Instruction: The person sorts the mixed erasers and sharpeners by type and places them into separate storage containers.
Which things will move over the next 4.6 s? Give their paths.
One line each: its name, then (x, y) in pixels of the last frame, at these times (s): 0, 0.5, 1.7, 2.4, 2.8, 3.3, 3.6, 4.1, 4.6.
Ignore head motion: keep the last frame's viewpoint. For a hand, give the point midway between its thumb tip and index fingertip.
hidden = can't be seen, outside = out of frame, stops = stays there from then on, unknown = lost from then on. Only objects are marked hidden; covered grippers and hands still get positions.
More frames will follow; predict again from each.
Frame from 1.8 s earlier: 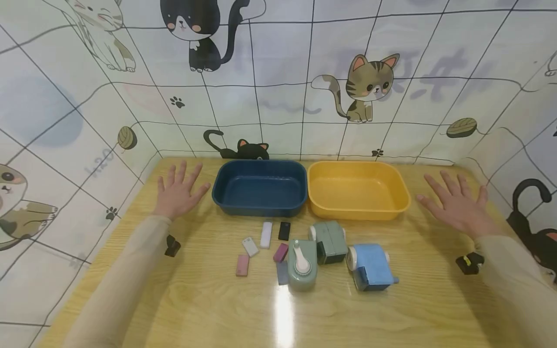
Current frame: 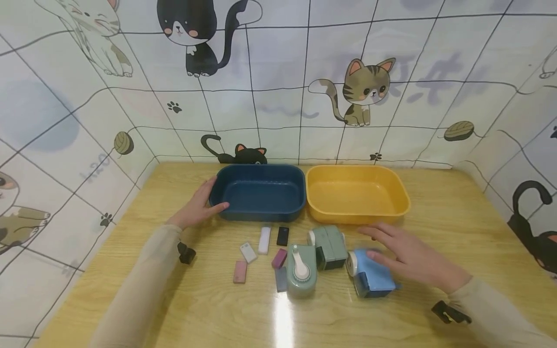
blue crank pencil sharpener: (372, 273) (372, 273) (371, 272) (370, 261) (367, 249) (362, 231) (355, 221) (349, 205) (343, 195)
right hand: (366, 243) (363, 250) (365, 271) (364, 259) (362, 247) (357, 230) (350, 220) (343, 203) (338, 191)

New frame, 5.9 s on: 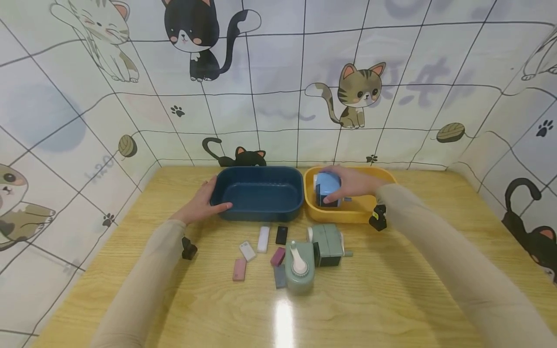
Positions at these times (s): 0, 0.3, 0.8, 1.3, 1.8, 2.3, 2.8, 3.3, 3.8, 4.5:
right hand: (325, 185) (322, 187) (316, 189) (317, 190) (317, 189) (318, 189) (316, 189) (313, 201) (317, 225) (320, 238)

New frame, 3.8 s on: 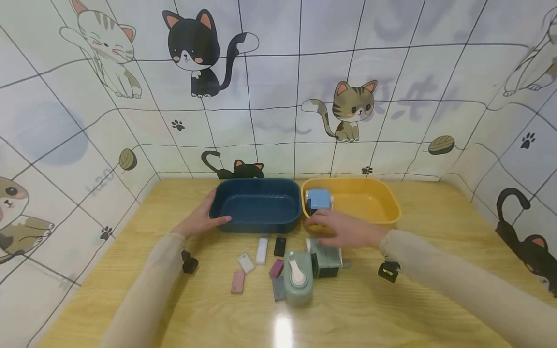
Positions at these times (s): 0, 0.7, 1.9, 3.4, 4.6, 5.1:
boxy dark green pencil sharpener: (325, 257) (324, 257) (325, 254) (326, 243) (340, 223) (345, 214)
right hand: (314, 235) (317, 248) (322, 253) (325, 242) (338, 222) (344, 213)

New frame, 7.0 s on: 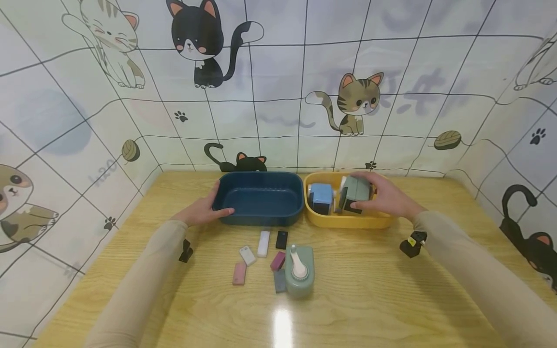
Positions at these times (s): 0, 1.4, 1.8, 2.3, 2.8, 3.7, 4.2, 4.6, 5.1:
right hand: (355, 189) (350, 198) (351, 197) (352, 195) (351, 192) (347, 189) (340, 198) (332, 211) (321, 238)

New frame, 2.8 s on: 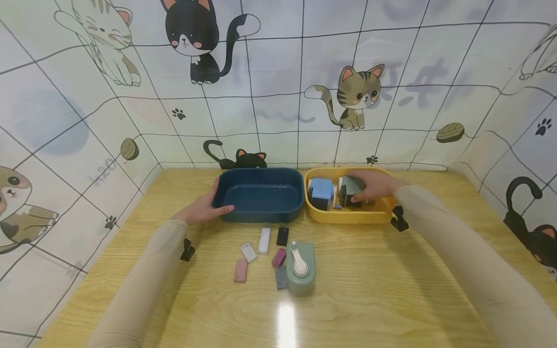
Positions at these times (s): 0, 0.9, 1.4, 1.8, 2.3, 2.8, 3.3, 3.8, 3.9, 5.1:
right hand: (352, 188) (348, 185) (341, 194) (332, 207) (321, 235) (317, 251) (308, 259) (303, 262) stops

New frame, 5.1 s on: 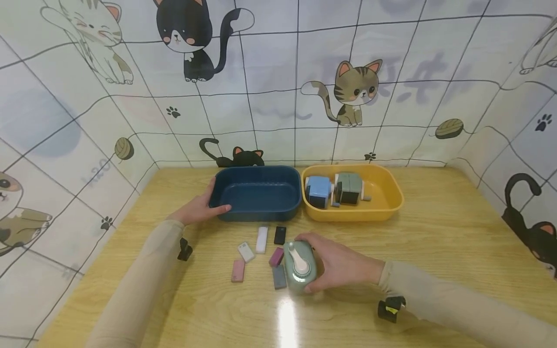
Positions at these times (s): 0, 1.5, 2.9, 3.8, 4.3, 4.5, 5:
rounded light green sharpener with white crank: (300, 266) (323, 223) (346, 198) (373, 188) (372, 193) stops
right hand: (303, 264) (327, 224) (351, 198) (379, 183) (374, 195) (375, 198) (376, 188)

